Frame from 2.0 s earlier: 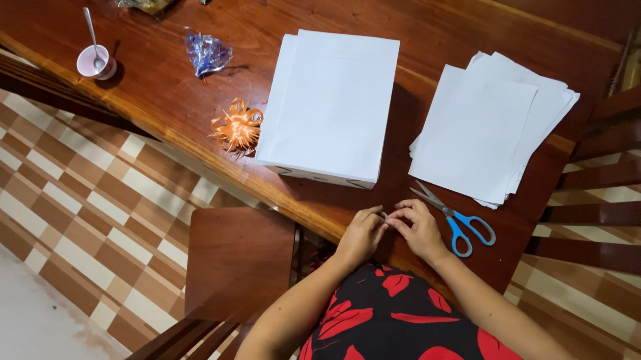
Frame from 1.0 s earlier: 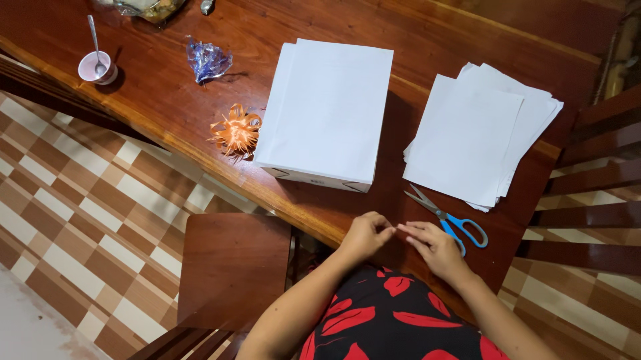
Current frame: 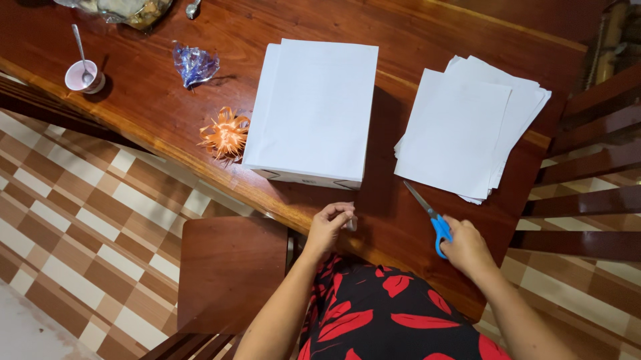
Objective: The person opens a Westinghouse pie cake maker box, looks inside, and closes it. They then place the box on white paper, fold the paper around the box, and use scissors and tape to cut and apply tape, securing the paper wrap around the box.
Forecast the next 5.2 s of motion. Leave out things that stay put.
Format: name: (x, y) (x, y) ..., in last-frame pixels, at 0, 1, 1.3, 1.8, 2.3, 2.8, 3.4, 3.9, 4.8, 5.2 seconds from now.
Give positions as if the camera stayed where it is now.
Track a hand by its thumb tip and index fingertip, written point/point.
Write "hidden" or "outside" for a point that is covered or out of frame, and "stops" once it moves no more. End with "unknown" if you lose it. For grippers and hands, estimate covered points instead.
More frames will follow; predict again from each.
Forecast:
blue-handled scissors: (436, 219) (417, 251) (415, 254) (411, 252) (433, 220) stops
small roll of clear tape: (351, 223) (364, 238) (364, 240) (365, 240) hidden hidden hidden hidden hidden hidden
piece of clear tape: hidden hidden hidden (384, 235) (380, 228) (377, 221) (343, 212) (328, 191) (327, 181) (326, 179)
left hand: (350, 211)/(352, 208) (373, 242)/(374, 232) (374, 246)/(376, 237) (377, 247)/(382, 235) (373, 228)/(379, 208) (364, 236)/(373, 223) (328, 222)/(341, 207) (317, 178)/(328, 171) (312, 178)/(322, 169) (312, 179)/(321, 168)
right hand: (444, 243)/(445, 215) (432, 280)/(422, 255) (428, 282)/(418, 258) (423, 281)/(416, 257) (449, 246)/(449, 217) (385, 224)/(387, 214) (351, 217)/(356, 214) (337, 197)/(341, 195) (335, 187)/(340, 187) (336, 184)/(342, 184)

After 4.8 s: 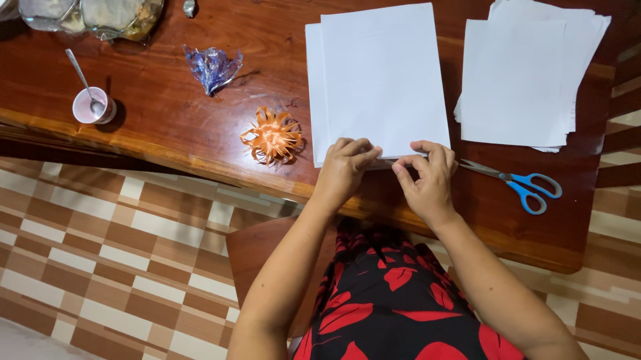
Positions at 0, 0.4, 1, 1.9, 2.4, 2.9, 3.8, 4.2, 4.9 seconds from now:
blue-handled scissors: (509, 178) (509, 178) (509, 178) (509, 178) (509, 178) (509, 178) (497, 179) (495, 180) (485, 186)
small roll of clear tape: hidden hidden (443, 197) (443, 197) (443, 197) (443, 197) (443, 197) (452, 198) (466, 200)
left hand: (368, 163)/(379, 151) (369, 164)/(379, 150) (370, 163)/(379, 150) (365, 166)/(378, 152) (365, 165)/(378, 152) (391, 156)/(374, 155) (421, 214)/(401, 195) (438, 214)/(427, 188) (429, 193)/(430, 192)
right hand: (395, 167)/(400, 166) (393, 164)/(400, 162) (388, 163)/(398, 166) (388, 163)/(410, 175) (398, 161)/(415, 175) (403, 163)/(409, 164) (508, 193)/(505, 183) (507, 191)/(505, 181) (497, 205)/(495, 188)

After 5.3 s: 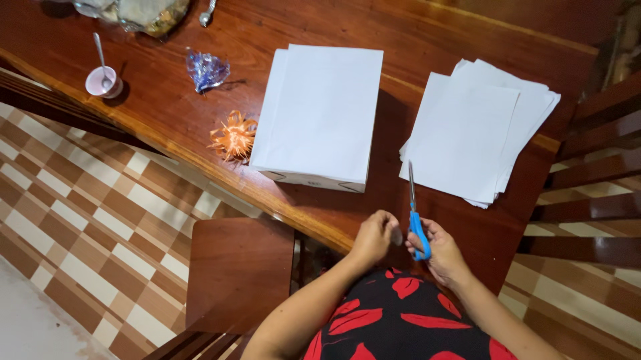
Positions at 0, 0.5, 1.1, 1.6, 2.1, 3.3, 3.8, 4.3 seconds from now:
blue-handled scissors: (414, 215) (405, 210) (412, 217) (429, 236) (422, 237) (423, 238) (419, 238) (442, 222)
small roll of clear tape: (397, 236) (397, 232) (384, 224) (376, 222) (379, 228) (380, 230) (384, 231) hidden
left hand: (393, 221)/(393, 224) (396, 218)/(395, 221) (392, 230)/(386, 208) (380, 232)/(379, 212) (385, 238)/(389, 221) (384, 239)/(389, 223) (389, 243)/(394, 224) (381, 237)/(392, 212)
right hand: (407, 229)/(408, 215) (396, 229)/(401, 212) (403, 235)/(403, 216) (438, 268)/(432, 237) (426, 268)/(428, 236) (427, 270)/(428, 238) (423, 271)/(425, 238) (447, 253)/(455, 218)

